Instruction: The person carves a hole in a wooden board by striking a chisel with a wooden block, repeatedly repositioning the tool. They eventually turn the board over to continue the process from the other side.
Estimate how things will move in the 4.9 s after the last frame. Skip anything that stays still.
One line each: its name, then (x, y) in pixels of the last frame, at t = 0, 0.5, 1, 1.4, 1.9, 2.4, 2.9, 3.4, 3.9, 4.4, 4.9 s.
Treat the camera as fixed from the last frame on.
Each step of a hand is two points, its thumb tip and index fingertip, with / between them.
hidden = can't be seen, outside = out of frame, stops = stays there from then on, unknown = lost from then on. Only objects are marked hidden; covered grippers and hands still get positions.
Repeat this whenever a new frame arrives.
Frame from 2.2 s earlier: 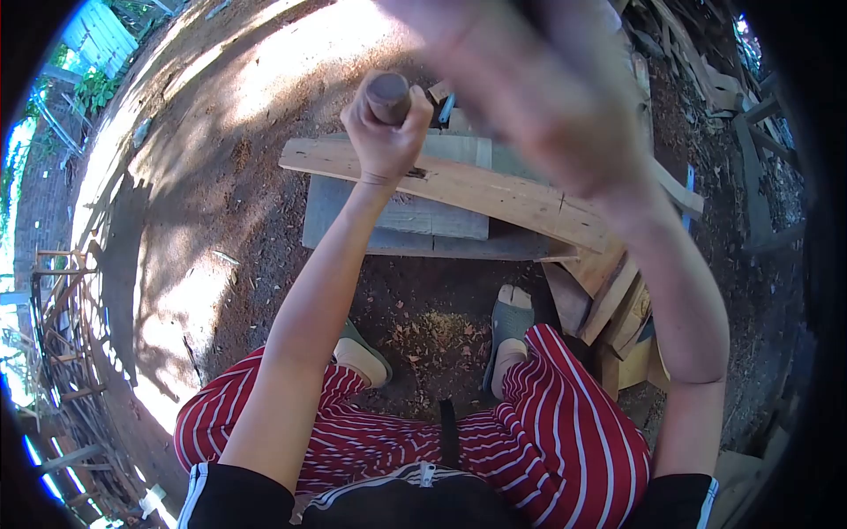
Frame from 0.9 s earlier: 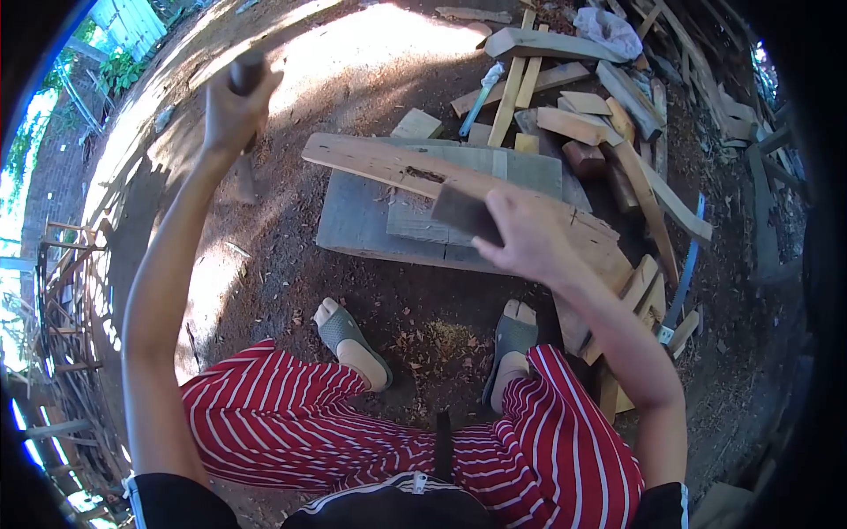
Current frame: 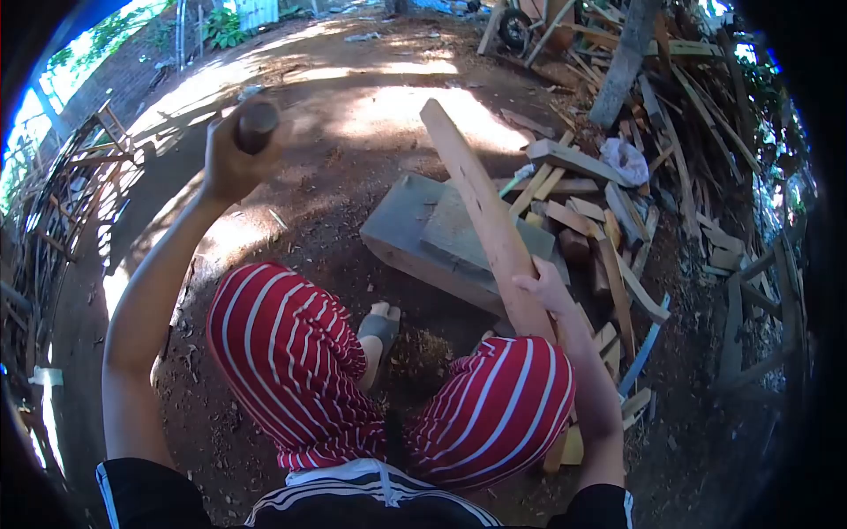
wooden-handled chisel: (257, 130) (340, 126) (344, 128) (396, 128) (405, 127) (455, 142) (480, 157) (463, 143) (440, 136) (391, 179) (451, 130)
dark wooden striking block: hidden hidden (523, 340) (523, 340) (523, 340) (518, 335) (515, 350) (524, 338) (577, 302) (607, 289) (546, 250)
long wooden board with a carved slot: (492, 218) (499, 239) (519, 213) (505, 203) (474, 242) (482, 253) (482, 253) (482, 253) (482, 253) (484, 230) (481, 203)
left hand: (289, 126)/(279, 108) (364, 125)/(355, 117) (368, 128)/(361, 126) (410, 129)/(404, 122) (403, 111)/(402, 116) (461, 114)/(456, 116) (498, 147)/(493, 150) (483, 132)/(476, 138) (459, 144)/(459, 133) (399, 192)/(416, 170) (466, 93)/(460, 90)
right hand: (517, 283)/(517, 254) (524, 301)/(517, 297) (547, 277)/(552, 269) (565, 264)/(570, 245) (558, 271)/(552, 253) (527, 312)/(526, 297) (527, 350)/(535, 327) (532, 332)/(540, 306) (556, 294)/(573, 287) (589, 271)/(592, 273) (533, 241)/(552, 226)

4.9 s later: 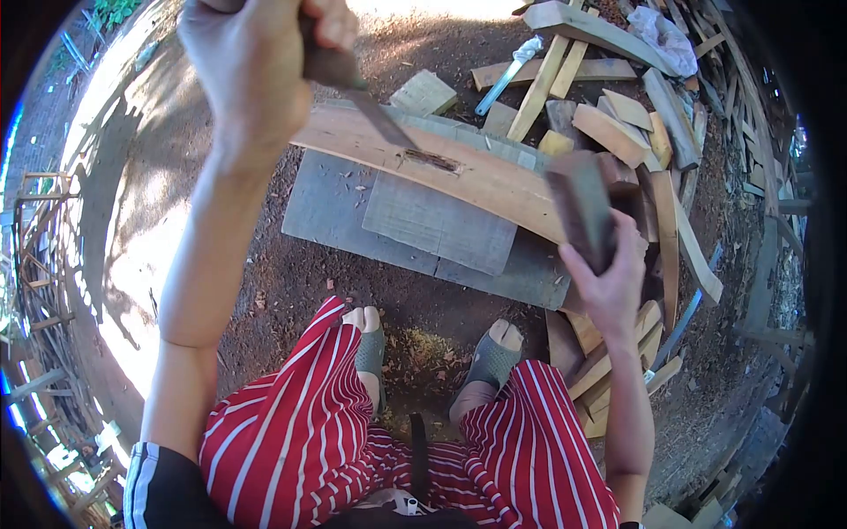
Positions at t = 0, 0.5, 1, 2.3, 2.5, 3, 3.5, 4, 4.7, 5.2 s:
wooden-handled chisel: (324, 63) (390, 71) (357, 59) (418, 79) (410, 72) (387, 54) (393, 57) (416, 56) (453, 81) (448, 82)
dark wooden striking block: (584, 212) (530, 197) (528, 196) (512, 205) (514, 206) (515, 207) (515, 206) (515, 201) hidden outside
left hand: outside outside outside/(339, 15) outside/(434, 17) outside/(429, 16) (447, 7)/(416, 42) (449, 7)/(425, 32) (490, 37)/(461, 34) (507, 74)/(474, 57) (500, 83)/(475, 56)
right hand: (571, 246)/(607, 211) (529, 231)/(558, 192) (528, 230)/(556, 190) (523, 235)/(546, 194) stops

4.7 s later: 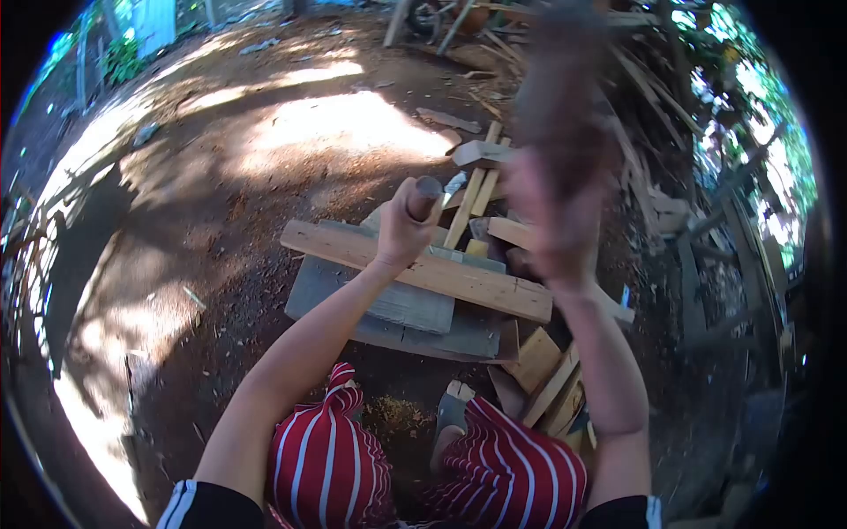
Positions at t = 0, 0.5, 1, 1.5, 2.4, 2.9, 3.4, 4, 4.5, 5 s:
wooden-handled chisel: (420, 206) (417, 207) (382, 213) (376, 280) (397, 239) (399, 224) (401, 229) (402, 208) (420, 187) (390, 200)
dark wooden striking block: (562, 99) (464, 165) (463, 236) (455, 274) (455, 271) (463, 266) (433, 208) (472, 219) (467, 266) (461, 273)
left hand: (443, 201)/(429, 195) (440, 206)/(429, 194) (416, 205)/(404, 210) (394, 261)/(383, 264) (432, 233)/(416, 229) (436, 222)/(419, 227) (433, 224)/(423, 219) (432, 204)/(422, 210) (452, 170)/(437, 176) (414, 171)/(404, 184)
right hand: (492, 175)/(512, 138) (459, 206)/(490, 181) (460, 251)/(477, 238) (453, 297)/(470, 273) (453, 293)/(470, 273) (459, 286)/(478, 268) (438, 239)/(467, 193) (460, 246)/(475, 225) (461, 287)/(480, 276) (457, 296)/(478, 275)

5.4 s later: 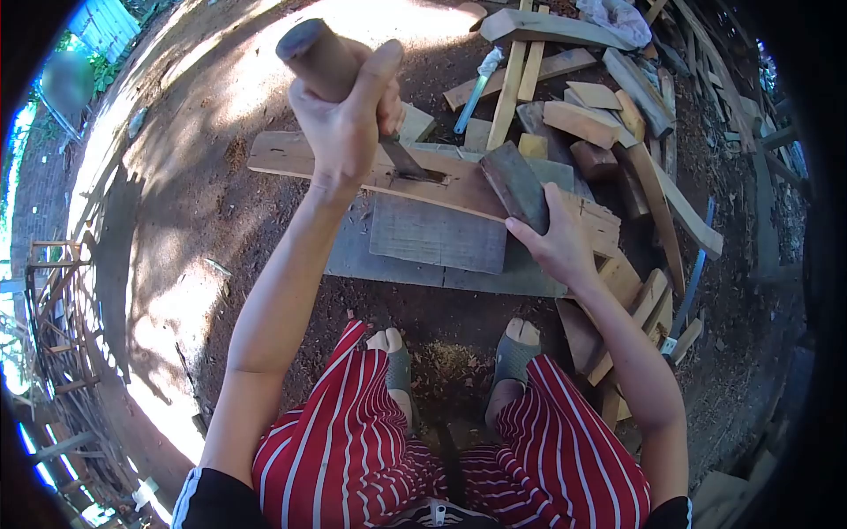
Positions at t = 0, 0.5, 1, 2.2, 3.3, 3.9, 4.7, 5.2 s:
wooden-handled chisel: (360, 106) (380, 108) (395, 99) (393, 123) (375, 109) (302, 126) (414, 131) (387, 108)
dark wooden striking block: (517, 189) (508, 195) (506, 194) (390, 95) (502, 184) (489, 202) (502, 194) (392, 51)
left hand: (392, 53)/(379, 66) (409, 55)/(395, 72) (434, 52)/(417, 65) (447, 108)/(436, 100) (395, 67)/(386, 84) (282, 80)/(279, 100) (457, 122)/(437, 127) (428, 99)/(412, 103)
right hand: (512, 222)/(537, 190) (506, 230)/(533, 204) (505, 229)/(533, 199) (427, 161)/(507, 72) (495, 215)/(522, 189) (491, 237)/(516, 202) (500, 225)/(527, 192) (415, 116)/(447, 28)

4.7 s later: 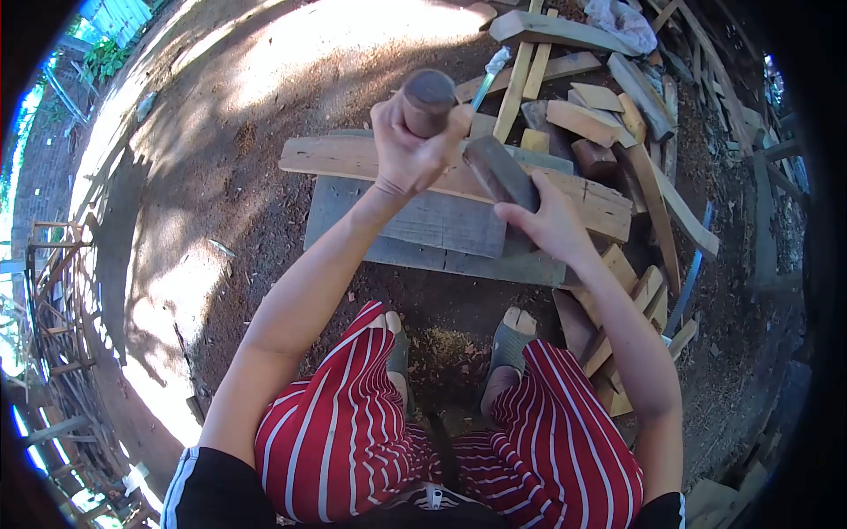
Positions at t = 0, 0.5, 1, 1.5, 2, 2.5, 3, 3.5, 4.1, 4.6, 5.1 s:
wooden-handled chisel: (425, 114) (401, 93) (415, 85) (427, 85) (427, 84) (356, 123) (379, 110) (394, 107) (408, 126) (428, 219) (339, 104)
dark wooden striking block: (504, 181) (417, 35) (508, 58) (503, 172) (499, 171) (494, 175) (492, 175) (511, 146) outside (505, 147) (500, 176)
left hand: (465, 108)/(446, 111) (439, 86)/(424, 90) (443, 78)/(431, 87) (458, 46)/(449, 56) (464, 51)/(452, 59) (382, 79)/(369, 96) (410, 68)/(398, 80) (436, 103)/(419, 112) (449, 128)/(432, 131) (456, 204)/(443, 206) (352, 60)/(338, 76)
right hand: (501, 209)/(528, 181) (434, 83)/(461, 20) (494, 105)/(509, 75) (499, 190)/(520, 173) (497, 200)/(522, 180) (493, 209)/(519, 178) (495, 208)/(519, 177) (504, 172)/(531, 142) (283, 245)/outside (494, 178)/(523, 151) (498, 211)/(527, 186)

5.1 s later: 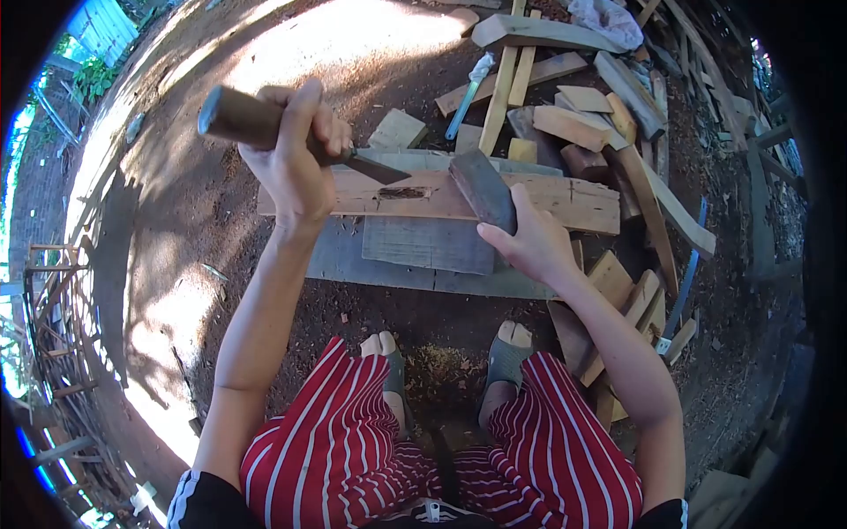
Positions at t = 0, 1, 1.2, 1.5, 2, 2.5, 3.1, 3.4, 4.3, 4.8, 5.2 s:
wooden-handled chisel: (307, 139) (392, 126) (391, 128) (392, 121) (398, 159) (410, 279) (313, 142) (339, 140) (342, 131) (356, 124) (398, 125)
dark wooden striking block: (486, 193) (492, 153) hidden outside (462, 133) (492, 191) (491, 193) (492, 193) (492, 195) (490, 193) (503, 108)
left hand: (316, 90)/(304, 108) (426, 125)/(413, 129) (427, 126)/(410, 124) (429, 124)/(421, 110) (434, 159)/(424, 152) (448, 285)/(434, 291) (339, 98)/(330, 111) (369, 102)/(360, 116) (369, 92)/(362, 107) (398, 96)/(386, 109) (436, 127)/(419, 125)
right hand: (484, 230)/(514, 201) (484, 188)/(507, 139) (328, 121)/outside (295, 270)/(467, 32) (467, 210)/(520, 130) (493, 229)/(525, 196) (492, 231)/(524, 200) (493, 230)/(524, 200) (494, 231)/(523, 199) (493, 229)/(522, 199) (496, 158)/(522, 98)

